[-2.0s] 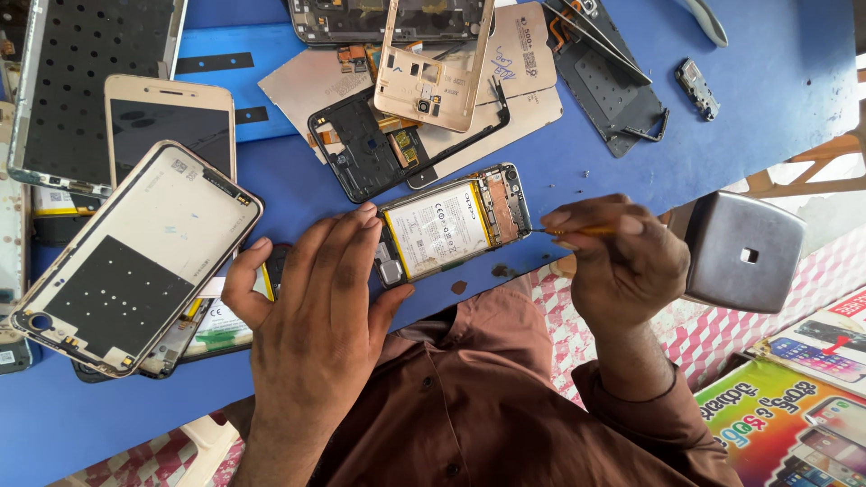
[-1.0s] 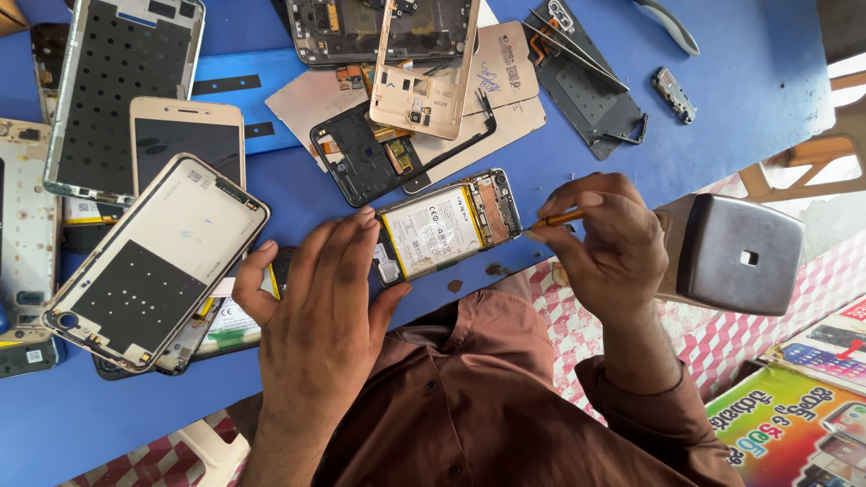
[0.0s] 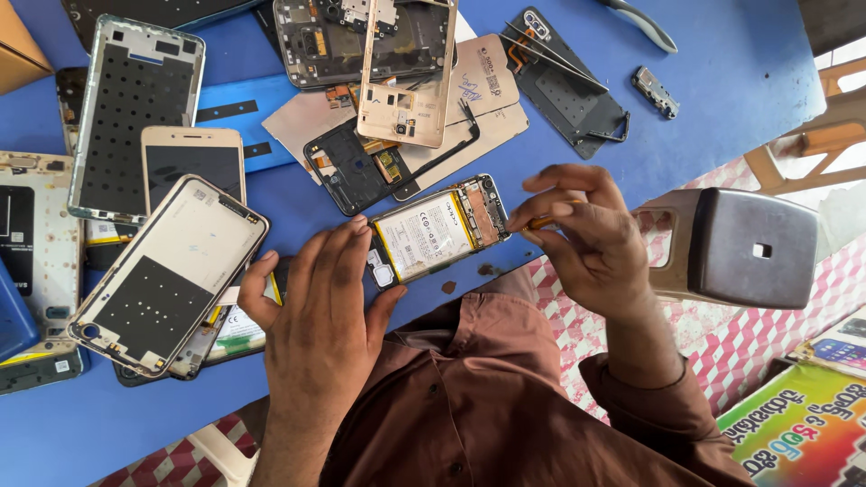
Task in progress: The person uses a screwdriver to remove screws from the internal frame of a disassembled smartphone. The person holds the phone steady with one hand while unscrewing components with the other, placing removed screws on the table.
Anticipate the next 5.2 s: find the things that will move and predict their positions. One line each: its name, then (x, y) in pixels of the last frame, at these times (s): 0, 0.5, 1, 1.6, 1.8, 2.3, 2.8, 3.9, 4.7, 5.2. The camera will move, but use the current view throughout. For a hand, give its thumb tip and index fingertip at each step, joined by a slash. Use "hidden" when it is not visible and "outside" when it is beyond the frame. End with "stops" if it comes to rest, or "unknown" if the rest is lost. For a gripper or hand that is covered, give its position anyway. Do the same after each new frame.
gold precision screwdriver: (541, 222) (549, 216) (550, 212) (561, 217) (585, 204) (626, 174) (626, 168) (629, 167) (643, 165) (660, 163)
left hand: (402, 294)/(360, 232) (402, 292)/(360, 230) (400, 293)/(360, 229) (422, 290)/(384, 240) (474, 278)/(470, 248) (510, 241)/(516, 227) (521, 234)/(511, 244) (510, 233)/(518, 218) (525, 242)/(518, 249) (516, 248)/(516, 243)
right hand: (521, 236)/(549, 200) (521, 234)/(561, 189) (520, 241)/(567, 186) (550, 229)/(600, 191) (565, 218)/(634, 169) (598, 189)/(684, 139) (608, 180)/(679, 121) (617, 180)/(676, 123) (617, 174)/(689, 119) (631, 160)/(713, 96)

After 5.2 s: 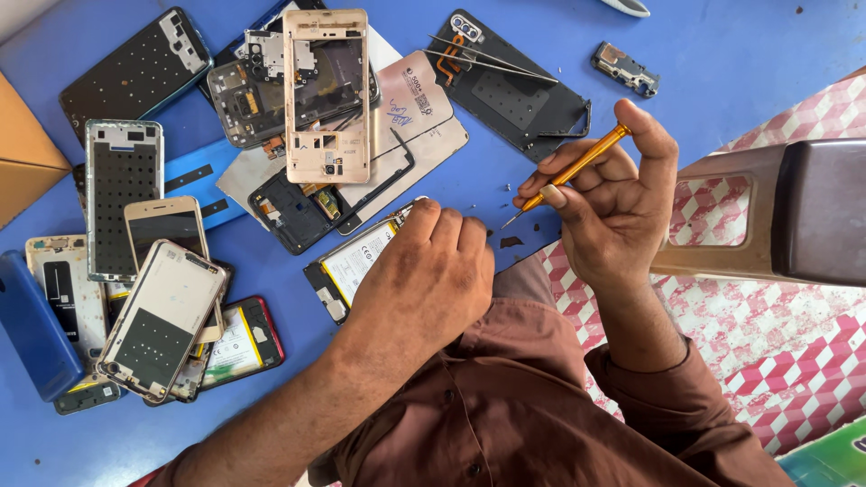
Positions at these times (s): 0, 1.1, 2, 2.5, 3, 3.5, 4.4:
gold precision screwdriver: (574, 168) (569, 168) (479, 231) (482, 226) (424, 251) (427, 248) (529, 169)
left hand: (448, 265)/(447, 261) (429, 244)/(431, 244) (400, 303)/(396, 269) (393, 300)/(393, 266) (393, 300)/(391, 266) (396, 303)/(391, 268) (462, 220)/(441, 202)
right hand: (540, 169)/(627, 79) (547, 181)/(619, 110) (472, 239)/(499, 207) (477, 230)/(507, 201) (427, 259)/(411, 236) (438, 251)/(410, 231) (515, 181)/(579, 125)

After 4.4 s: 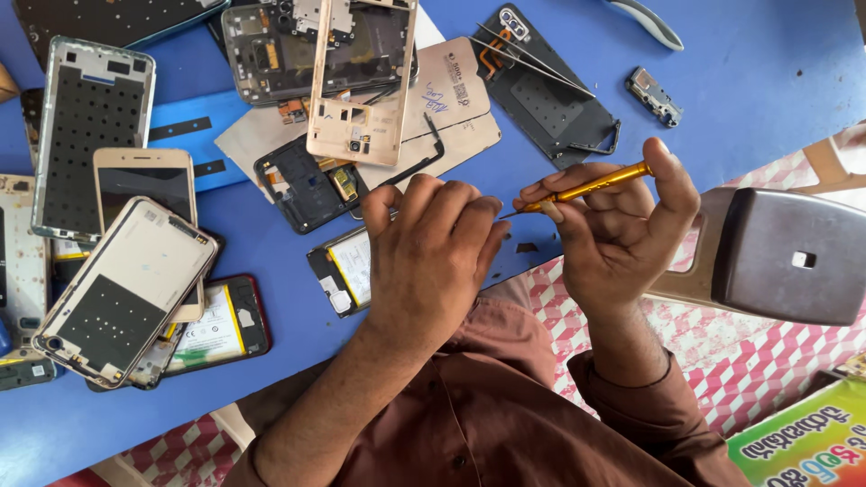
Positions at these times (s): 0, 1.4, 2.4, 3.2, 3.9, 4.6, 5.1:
gold precision screwdriver: (585, 188) (546, 223) (474, 232) (463, 242) (452, 242) stops
left hand: (508, 229)/(492, 208) (364, 308)/(310, 254) stops
right hand: (560, 197)/(653, 154) (528, 225)/(621, 200) (469, 239)/(500, 213) (465, 239)/(470, 222) (450, 252)/(460, 224) (431, 254)/(431, 223) (441, 261)/(451, 225)

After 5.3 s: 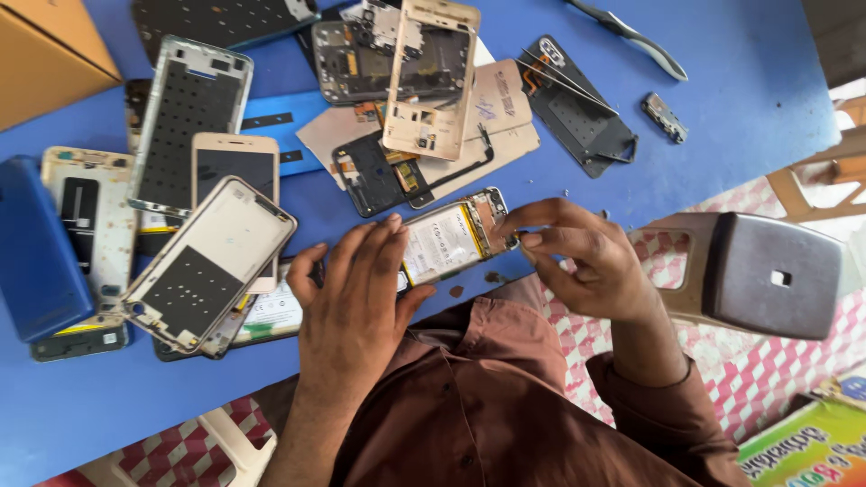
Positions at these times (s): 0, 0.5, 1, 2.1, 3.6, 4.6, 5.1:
gold precision screwdriver: (520, 238) (521, 227) (535, 218) (534, 202) (548, 209) (574, 199) (561, 203)
left hand: (432, 288)/(398, 230) (433, 288)/(397, 234) (428, 284)/(397, 231) (428, 292)/(399, 232) (509, 239)/(492, 217) (507, 238)/(492, 214) (506, 240)/(497, 209)
right hand: (513, 247)/(529, 218) (516, 240)/(540, 212) (522, 227)/(548, 188) (518, 218)/(550, 169) (533, 227)/(567, 181) (564, 208)/(614, 164) (551, 216)/(600, 172)

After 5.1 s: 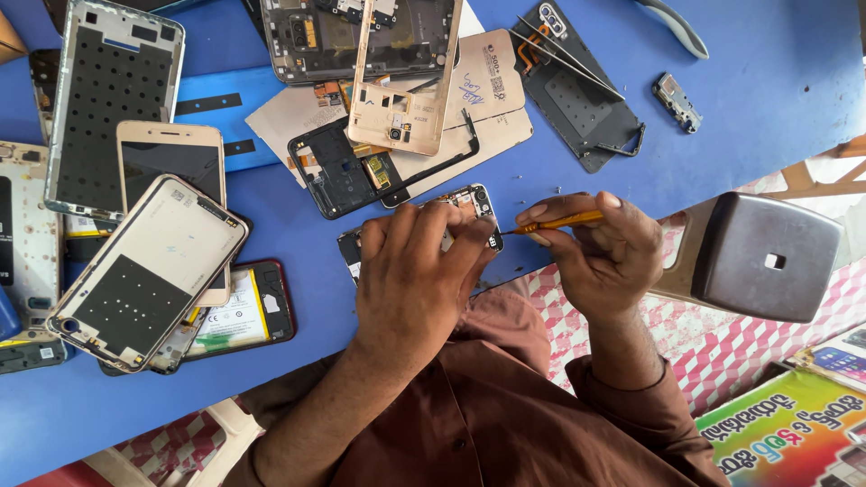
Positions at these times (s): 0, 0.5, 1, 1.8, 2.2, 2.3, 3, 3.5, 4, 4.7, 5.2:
gold precision screwdriver: (558, 222) (549, 226) (520, 237) (598, 199) (636, 175) (642, 170) (648, 168) (647, 164) (649, 166) (643, 166) (639, 169)
left hand: (493, 256)/(484, 224) (492, 256)/(484, 225) (489, 253)/(479, 223) (476, 250)/(478, 238) (482, 255)/(481, 255) (485, 252)/(479, 264) (483, 237)/(481, 245) (480, 235)/(480, 231) (508, 185)/(513, 177) (508, 196)/(518, 174) (489, 234)/(497, 222)
right hand: (544, 231)/(605, 194) (536, 235)/(589, 203) (496, 239)/(511, 225) (575, 203)/(657, 165) (612, 176)/(708, 133) (617, 176)/(711, 127) (625, 170)/(717, 118) (624, 166)/(718, 114) (624, 170)/(714, 116) (621, 168)/(703, 117) (618, 172)/(702, 120)

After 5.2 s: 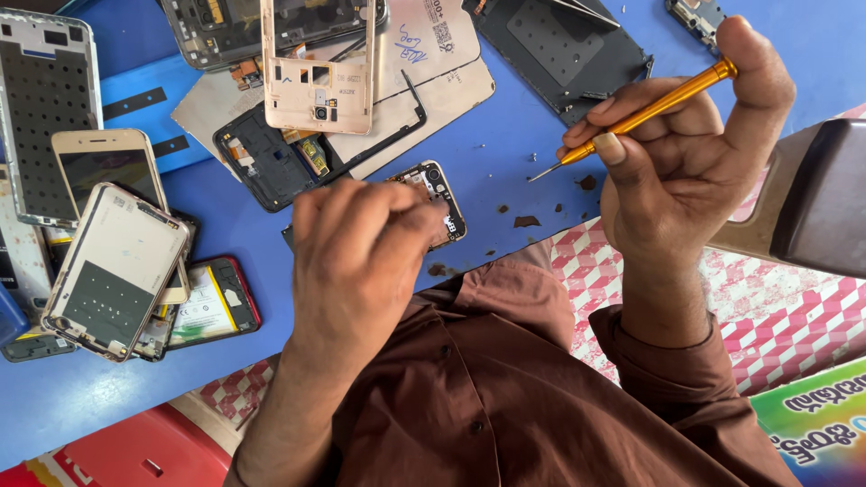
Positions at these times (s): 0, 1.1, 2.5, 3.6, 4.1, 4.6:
gold precision screwdriver: (641, 115) (647, 118) (584, 212) (589, 229) (542, 245) (477, 249)
left hand: (438, 217)/(438, 206) (478, 178)/(466, 178) (362, 284)/(294, 239) (352, 297)/(285, 252) (353, 302)/(273, 255) (349, 304)/(267, 257)
right hand: (608, 123)/(740, 30) (615, 127)/(742, 28) (556, 212)/(693, 185) (566, 222)/(690, 217) (510, 242)/(631, 222) (455, 251)/(546, 219)

